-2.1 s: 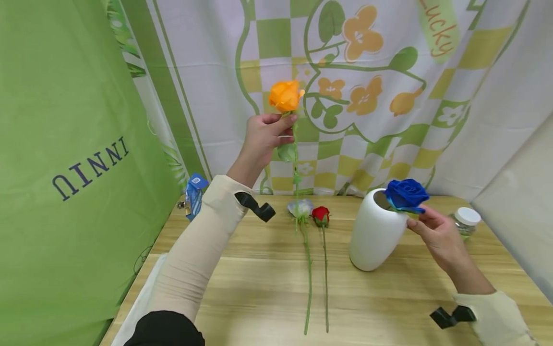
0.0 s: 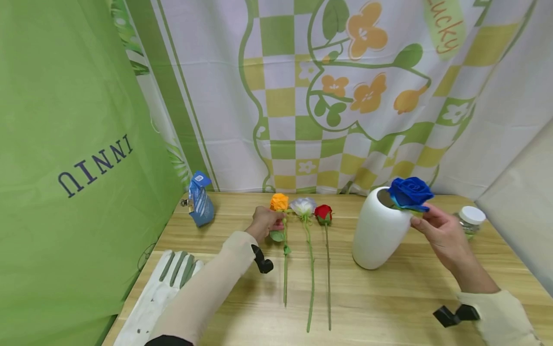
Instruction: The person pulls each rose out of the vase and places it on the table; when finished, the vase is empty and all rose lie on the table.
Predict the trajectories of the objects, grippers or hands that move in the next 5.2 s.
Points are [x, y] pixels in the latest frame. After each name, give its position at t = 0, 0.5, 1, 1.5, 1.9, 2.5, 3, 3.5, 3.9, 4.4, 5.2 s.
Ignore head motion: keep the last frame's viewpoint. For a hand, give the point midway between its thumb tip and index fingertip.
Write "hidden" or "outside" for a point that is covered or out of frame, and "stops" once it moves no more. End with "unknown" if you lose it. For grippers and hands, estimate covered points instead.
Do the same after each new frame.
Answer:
orange rose: [285, 231] [286, 232] [282, 215] stops
blue rose: [410, 195] [410, 195] [410, 195] [410, 195] [410, 195] [410, 195] [411, 195] [412, 187] [410, 184] [408, 175] [406, 151]
left hand: [287, 214] [288, 215] [295, 211] [330, 194] [367, 183] [397, 196] [405, 201] [402, 199] [404, 198] [399, 192] [400, 166]

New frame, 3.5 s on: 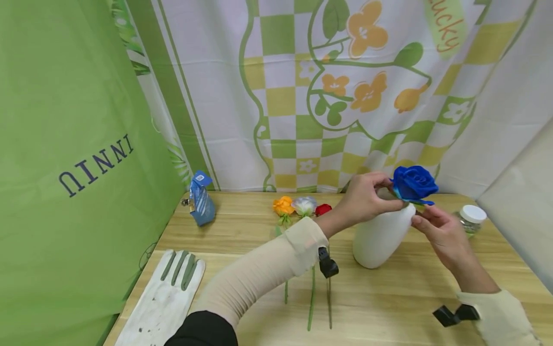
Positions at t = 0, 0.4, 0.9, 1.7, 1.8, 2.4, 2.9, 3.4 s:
blue rose: [413, 185] [411, 183] [408, 174] [406, 150] [407, 148] [403, 127] [402, 104] hidden
left hand: [402, 198] [404, 197] [399, 191] [401, 165] [400, 162] [398, 142] [402, 118] unknown

